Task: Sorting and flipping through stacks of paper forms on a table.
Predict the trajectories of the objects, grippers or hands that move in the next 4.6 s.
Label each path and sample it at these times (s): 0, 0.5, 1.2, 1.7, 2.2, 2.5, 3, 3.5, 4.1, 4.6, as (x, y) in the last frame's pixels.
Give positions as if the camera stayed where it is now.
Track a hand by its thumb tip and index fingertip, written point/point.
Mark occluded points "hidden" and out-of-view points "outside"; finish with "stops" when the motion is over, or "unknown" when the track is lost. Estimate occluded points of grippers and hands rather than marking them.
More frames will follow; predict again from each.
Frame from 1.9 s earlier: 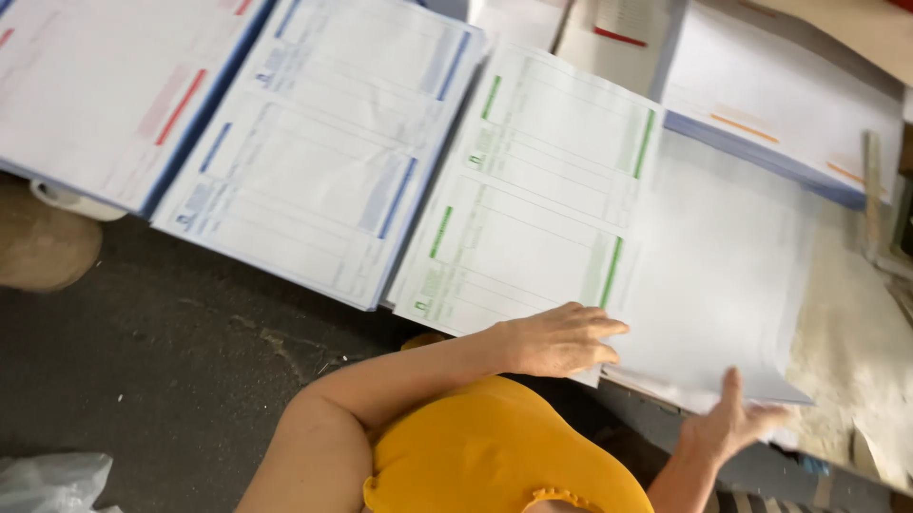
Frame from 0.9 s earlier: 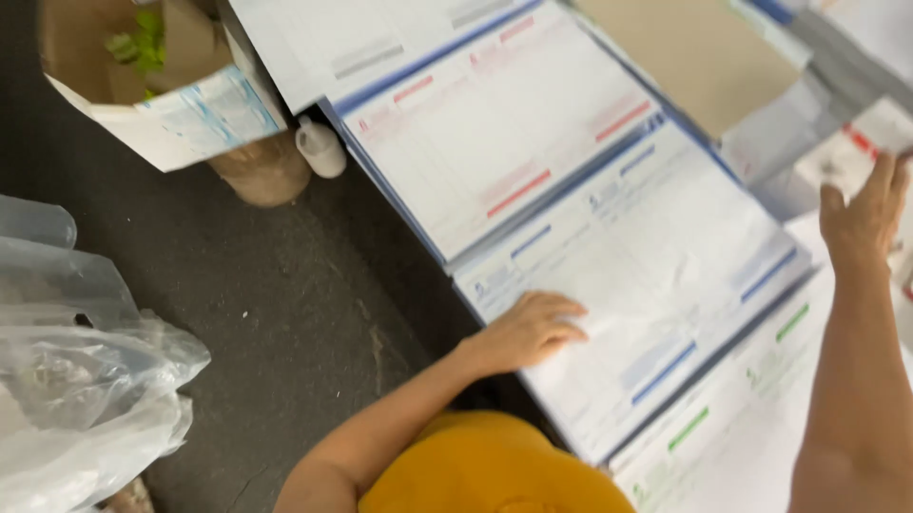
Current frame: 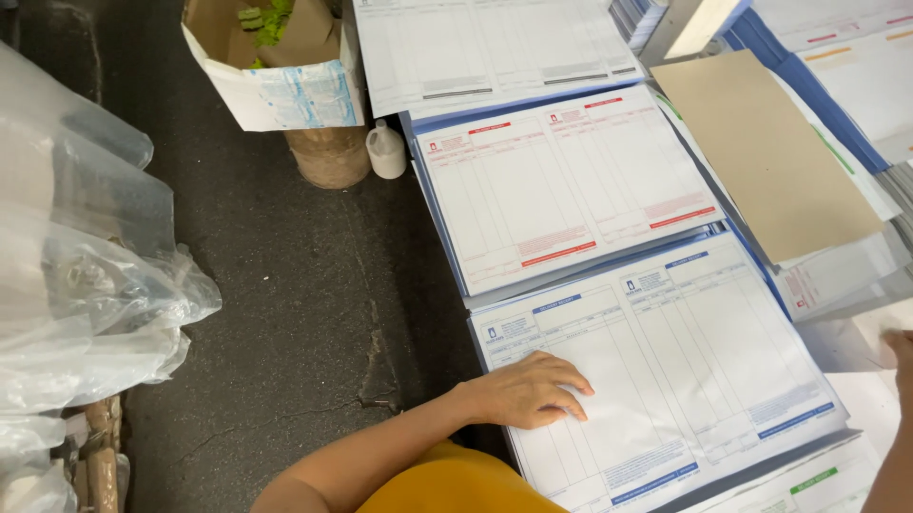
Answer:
orange-printed form set: hidden hidden hidden outside outside outside outside outside (502, 48) (462, 90)
left hand: (560, 420)/(578, 427) (547, 371)/(567, 365) (384, 219)/(391, 205) (313, 75)/(333, 59) (310, 26)/(307, 35) outside outside outside outside outside

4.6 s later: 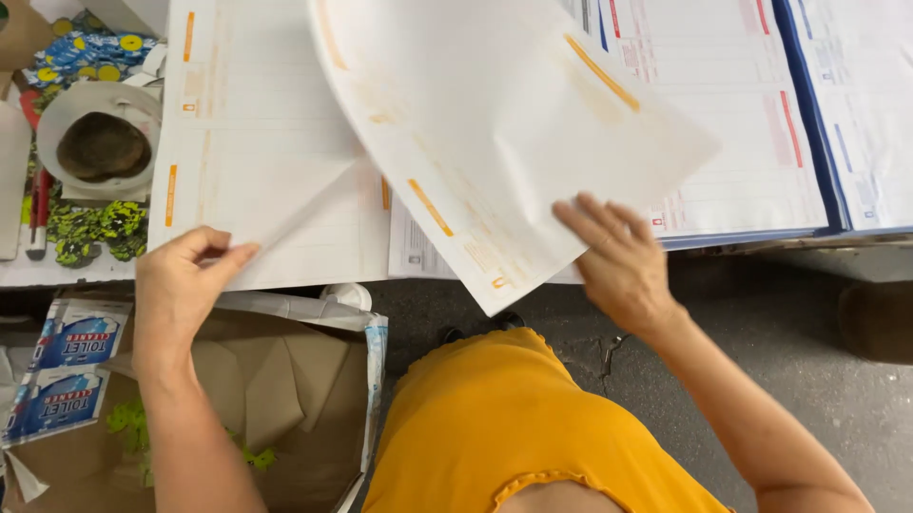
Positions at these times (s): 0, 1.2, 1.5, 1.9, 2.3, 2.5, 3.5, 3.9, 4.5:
orange-printed form set: (499, 128) (763, 22) (800, 50) (803, 50) (764, 67) (748, 65) outside (908, 60) outside
orange-printed form set: (264, 128) (512, 86) (544, 76) (609, 52) (584, 83) (546, 82) (727, 72) (697, 55) (710, 86)
left hand: (254, 257)/(244, 250) (576, 200)/(594, 178) (596, 213)/(599, 197) (605, 191)/(596, 181) (549, 165)/(539, 162) (531, 126)/(518, 119) (724, 224)/(730, 189) (674, 208)/(664, 204) (684, 174)/(682, 141)
right hand: (574, 254)/(586, 253) (875, 133)/(856, 130) (826, 194)/(845, 183) (812, 217)/(813, 196) (813, 220)/(805, 212) (809, 192)/(810, 187) outside outside outside

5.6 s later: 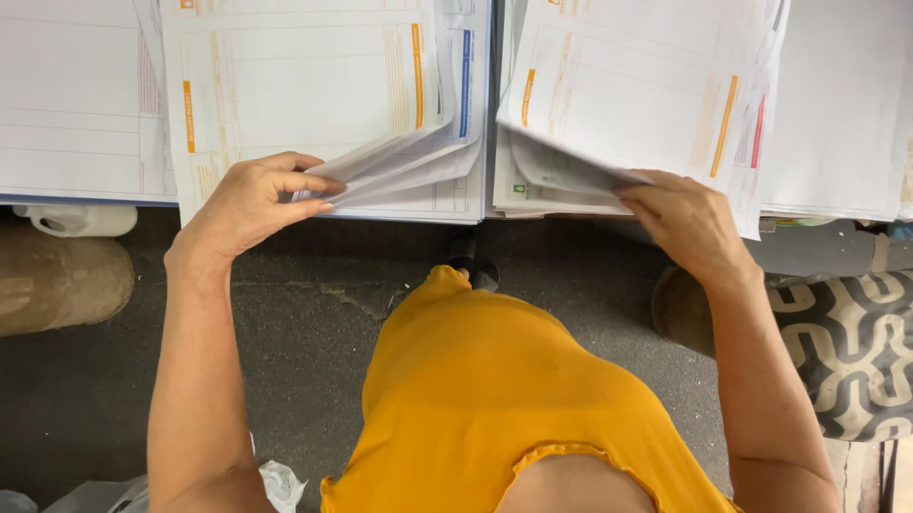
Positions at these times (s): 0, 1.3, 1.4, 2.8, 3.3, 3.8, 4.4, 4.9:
orange-printed form set: (642, 78) (622, 28) (620, 25) outside (791, 2) outside (860, 156) (844, 147)
orange-printed form set: (307, 78) (495, 87) (468, 142) outside (783, 7) outside (864, 171) hidden
left hand: (330, 213)/(337, 194) (534, 227)/(558, 206) (559, 230)/(569, 214) outside outside outside (708, 244)/(695, 185) (622, 232)/(634, 191)
right hand: (624, 206)/(627, 198) (742, 72)/(700, 43) (622, 102)/(575, 80) unknown

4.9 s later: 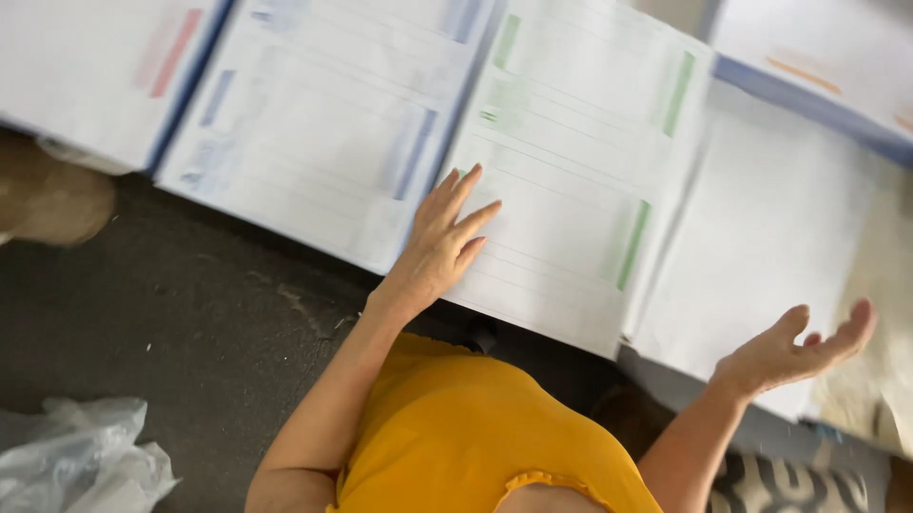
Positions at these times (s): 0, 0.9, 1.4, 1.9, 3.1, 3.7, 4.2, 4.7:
left hand: (486, 240)/(500, 202) outside outside outside outside outside outside outside
right hand: (801, 304)/(877, 314) (9, 119)/(31, 109) outside outside outside outside outside outside

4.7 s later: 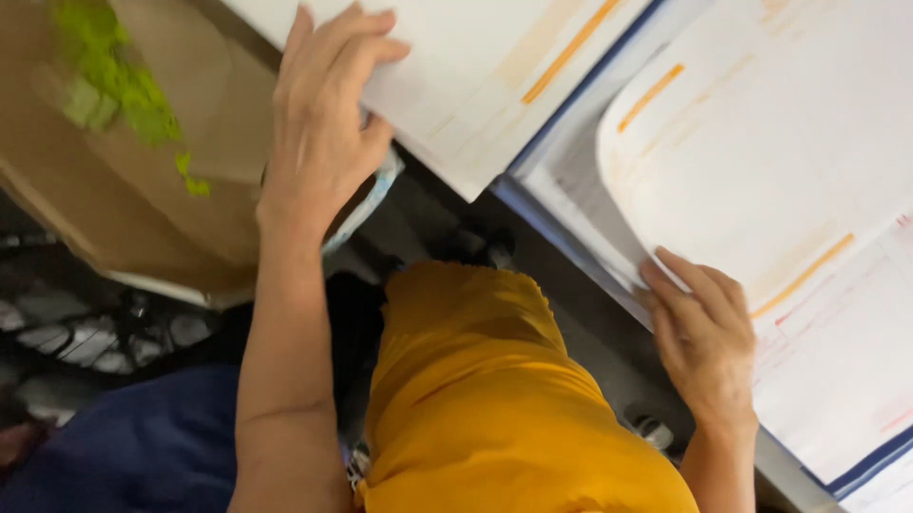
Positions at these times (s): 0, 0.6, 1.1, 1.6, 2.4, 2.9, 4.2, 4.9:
orange-printed form set: (770, 157) (721, 129) (736, 140) (731, 127) (751, 125) (766, 135) stops
orange-printed form set: (471, 57) (500, 43) (502, 49) (504, 56) (500, 66) (480, 52) (489, 56) (487, 61)
left hand: (377, 100)/(393, 58) (362, 101)/(366, 56) (367, 103)/(370, 59) (364, 112)/(376, 66) (381, 107)/(396, 65) (416, 93)/(418, 62) (426, 95)/(426, 64) (415, 90)/(426, 58)
right hand: (648, 301)/(652, 276) (698, 279)/(710, 271) (709, 283)/(721, 280) (704, 280)/(713, 274) (703, 281)/(710, 277) (683, 275)/(691, 274) stops

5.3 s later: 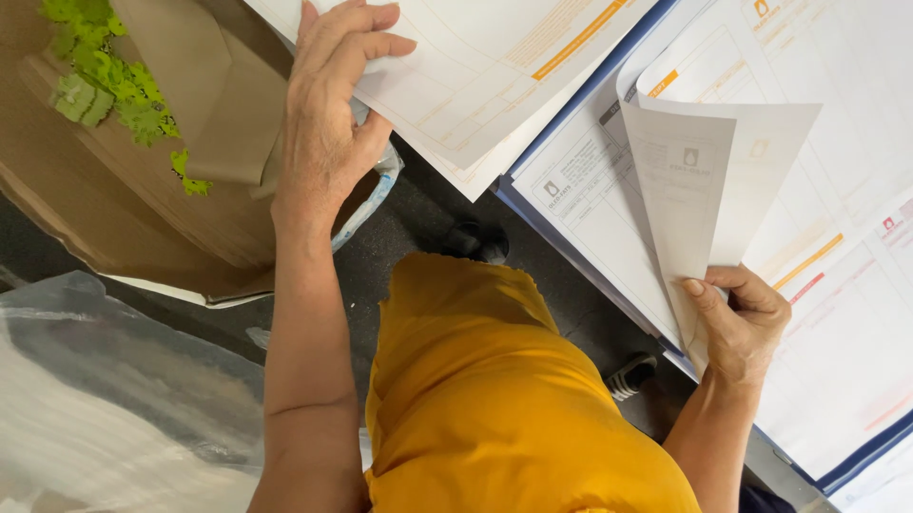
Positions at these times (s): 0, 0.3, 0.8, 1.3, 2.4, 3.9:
orange-printed form set: (778, 135) (790, 167) outside outside outside outside
orange-printed form set: (478, 50) (482, 59) (677, 150) (762, 200) (854, 283) outside
left hand: (392, 88)/(406, 51) (376, 65)/(402, 36) (650, 263)/(678, 266) (664, 300)/(667, 293) (736, 405)/(735, 395) outside
right hand: (688, 281)/(697, 277) (738, 285)/(777, 261) (862, 386)/(852, 393) (811, 462)/(820, 457) outside outside

